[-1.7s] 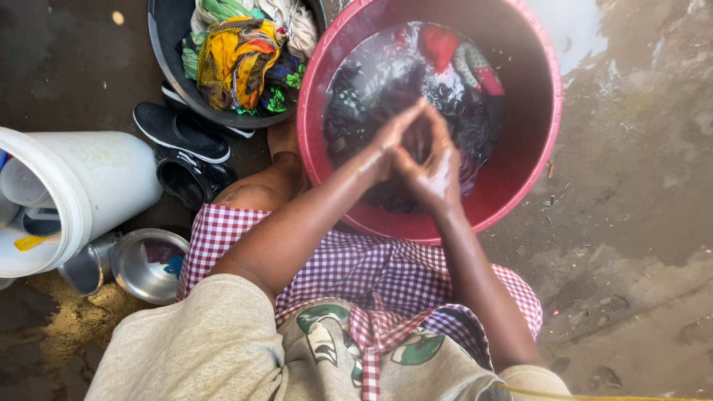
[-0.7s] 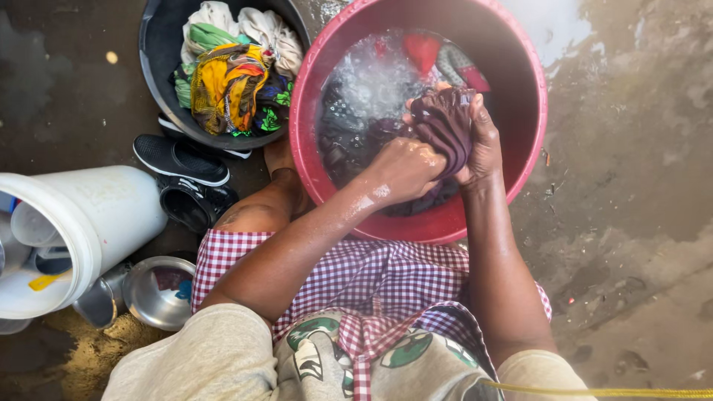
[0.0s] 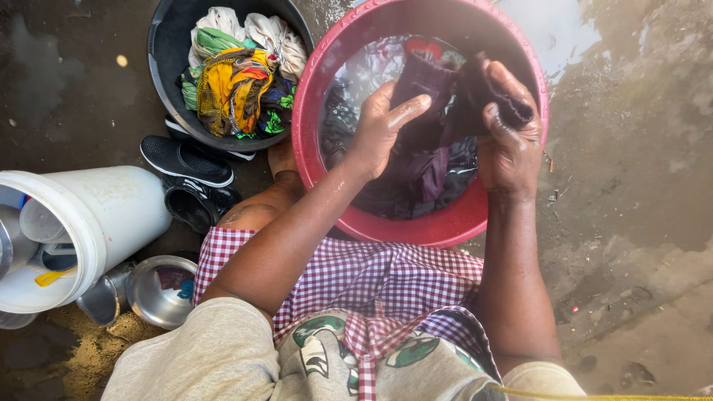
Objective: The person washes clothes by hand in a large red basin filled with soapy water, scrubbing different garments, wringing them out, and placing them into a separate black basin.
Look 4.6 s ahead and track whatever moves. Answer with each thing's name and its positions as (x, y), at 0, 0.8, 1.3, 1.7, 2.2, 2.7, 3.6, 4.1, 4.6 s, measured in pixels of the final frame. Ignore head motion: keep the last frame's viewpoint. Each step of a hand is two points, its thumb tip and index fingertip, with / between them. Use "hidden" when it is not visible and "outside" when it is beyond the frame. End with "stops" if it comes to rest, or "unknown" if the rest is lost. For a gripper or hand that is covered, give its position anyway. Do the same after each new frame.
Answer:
purple garment: (437, 117) (430, 135) (417, 142) (424, 147) (432, 118) (440, 113) (411, 77) (400, 59) (414, 75)
left hand: (424, 101)/(427, 89) (430, 112)/(443, 97) (416, 121)/(438, 104) (437, 128)/(441, 100) (430, 111)/(443, 141) (417, 121)/(427, 126) (429, 131)/(406, 104) (354, 52)/(361, 57) (344, 25)/(348, 30)
right hand: (483, 113)/(496, 73) (453, 115)/(473, 87) (439, 155)/(456, 98) (448, 118)/(461, 93) (355, 176)/(377, 187) (410, 143)/(415, 157) (390, 153)/(400, 148) (380, 118)/(389, 112) (382, 80)/(390, 81)

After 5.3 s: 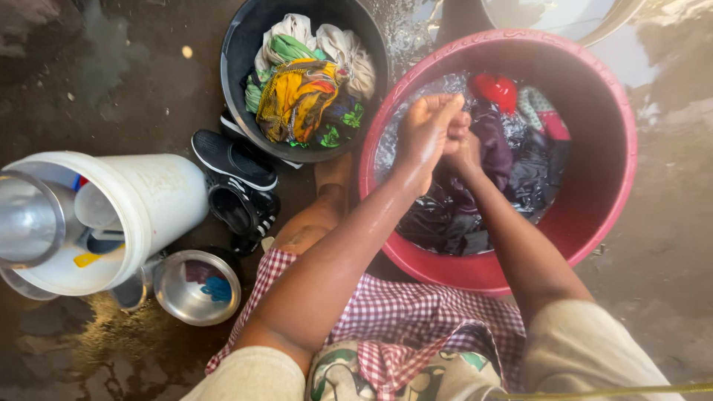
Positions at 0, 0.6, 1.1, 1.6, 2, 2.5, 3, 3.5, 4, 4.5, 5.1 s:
purple garment: (488, 150) (469, 187) (506, 205) (454, 211) (506, 232) (477, 197) (460, 224) (486, 207) (454, 171) (494, 136) (523, 153)
left hand: (455, 102)/(455, 114) (487, 190)/(478, 209) (523, 235)/(527, 234) (448, 148)/(465, 162) (510, 191)/(517, 187) (517, 230)/(512, 228) (454, 152)/(471, 169) (483, 143)/(500, 150) (443, 139)/(417, 140) (447, 123)/(432, 95) (465, 161)/(450, 144)
right hand: (438, 130)/(439, 129) (422, 247)/(437, 254) (548, 169)/(508, 172) (412, 246)/(420, 215) (535, 166)/(515, 159) (502, 188)/(511, 178) (453, 206)/(448, 193) (503, 171)/(484, 162) (541, 152)/(548, 138) (444, 151)/(453, 122) (496, 114)/(509, 103)

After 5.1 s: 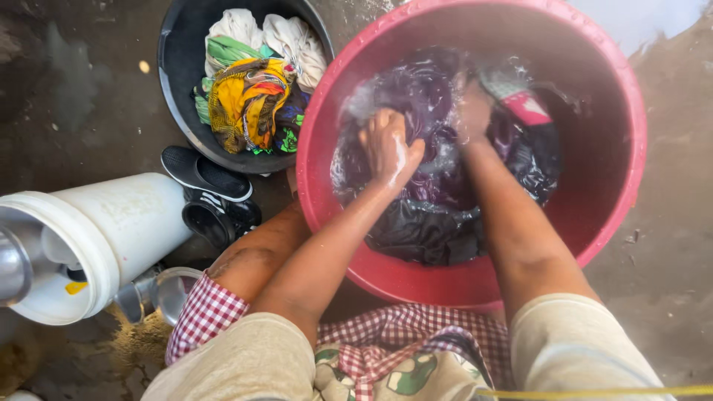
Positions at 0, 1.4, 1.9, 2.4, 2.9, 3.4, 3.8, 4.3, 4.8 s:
purple garment: (435, 134) (443, 165) (428, 157) (411, 160) (410, 162) (516, 204) (447, 153) (417, 177) (394, 226)
left hand: (415, 140)/(399, 123) (409, 129)/(391, 104) (426, 112)/(423, 79) (415, 151)/(412, 133) (417, 185)/(421, 142) (523, 231)/(518, 176) (446, 92)/(436, 78) (429, 101)/(412, 113) (423, 151)/(456, 128)
right hand: (454, 81)/(468, 66) (485, 105)/(503, 88) (445, 123)/(461, 104) (424, 127)/(435, 105) (424, 199)/(427, 166) (562, 201)/(546, 136) (498, 146)/(435, 119) (421, 219)/(375, 187) (407, 273)/(359, 232)

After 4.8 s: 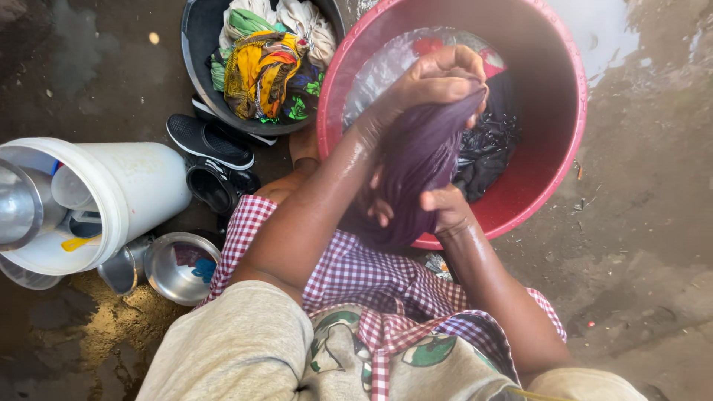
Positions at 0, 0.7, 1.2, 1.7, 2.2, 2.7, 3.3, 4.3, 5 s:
purple garment: (421, 162) (407, 138) (443, 141) (413, 164) (411, 152) (473, 116) (542, 118) (502, 110) (484, 75)
left hand: (454, 85)/(476, 76) (433, 87)/(421, 72) (435, 74)/(464, 40) (470, 131)/(485, 84) (501, 106)/(497, 66) (492, 155)/(469, 72) (493, 155)/(482, 101) (469, 219)/(492, 190) (473, 147)/(459, 126)
right hand: (434, 199)/(383, 177) (388, 158)/(406, 142) (469, 189)/(412, 173) (403, 189)/(390, 173) (419, 136)/(429, 115) (502, 93)/(501, 84) (501, 136)/(496, 108) (478, 216)/(443, 134) (421, 147)/(433, 135)

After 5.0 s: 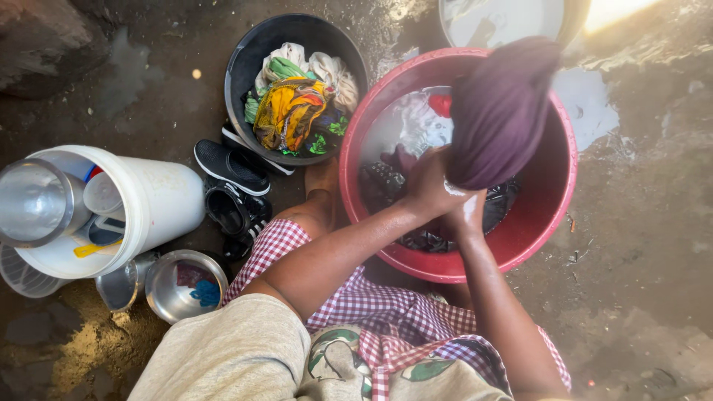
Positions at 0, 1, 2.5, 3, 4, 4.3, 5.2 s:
purple garment: (496, 123) (553, 131) (436, 106) (465, 117) (488, 127) (492, 129) (319, 73)
left hand: (484, 181)/(472, 162) (504, 245)/(507, 141) (490, 155)/(485, 129) (492, 171)/(477, 133) (505, 185)/(489, 148) (502, 187)/(483, 148) (379, 68)/(328, 45)
right hand: (435, 180)/(446, 171) (510, 179)/(540, 146) (476, 173)/(430, 164) (565, 148)/(507, 121) (492, 158)/(487, 149) (492, 161)/(485, 151) (362, 98)/(369, 83)

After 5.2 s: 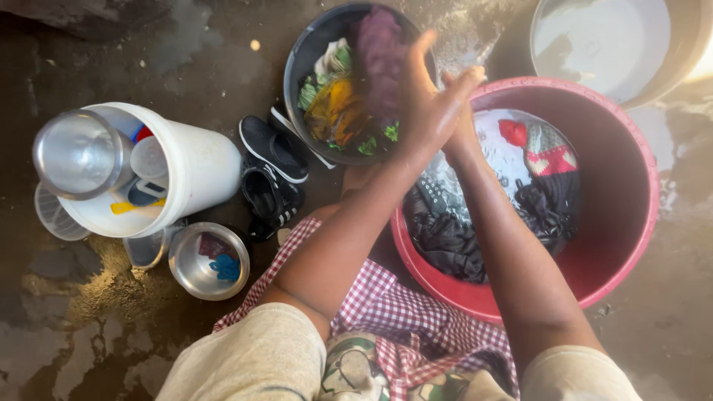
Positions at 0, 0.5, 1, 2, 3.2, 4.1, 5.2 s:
gray and pink patterned sock: (548, 150) (536, 140) (499, 158) (455, 179) (464, 158) (442, 178) (433, 182)
left hand: (474, 68)/(419, 30) (515, 86)/(506, 76) (530, 114)/(521, 105) (460, 153)/(463, 156) (454, 154)/(448, 158) (432, 160)/(417, 159) (432, 166)/(415, 168)
right hand: (437, 92)/(446, 74) (502, 164)/(524, 151) (471, 179)/(471, 171) (492, 138)/(495, 137) (448, 168)/(459, 157) (409, 193)/(424, 173) (417, 198)/(423, 184)

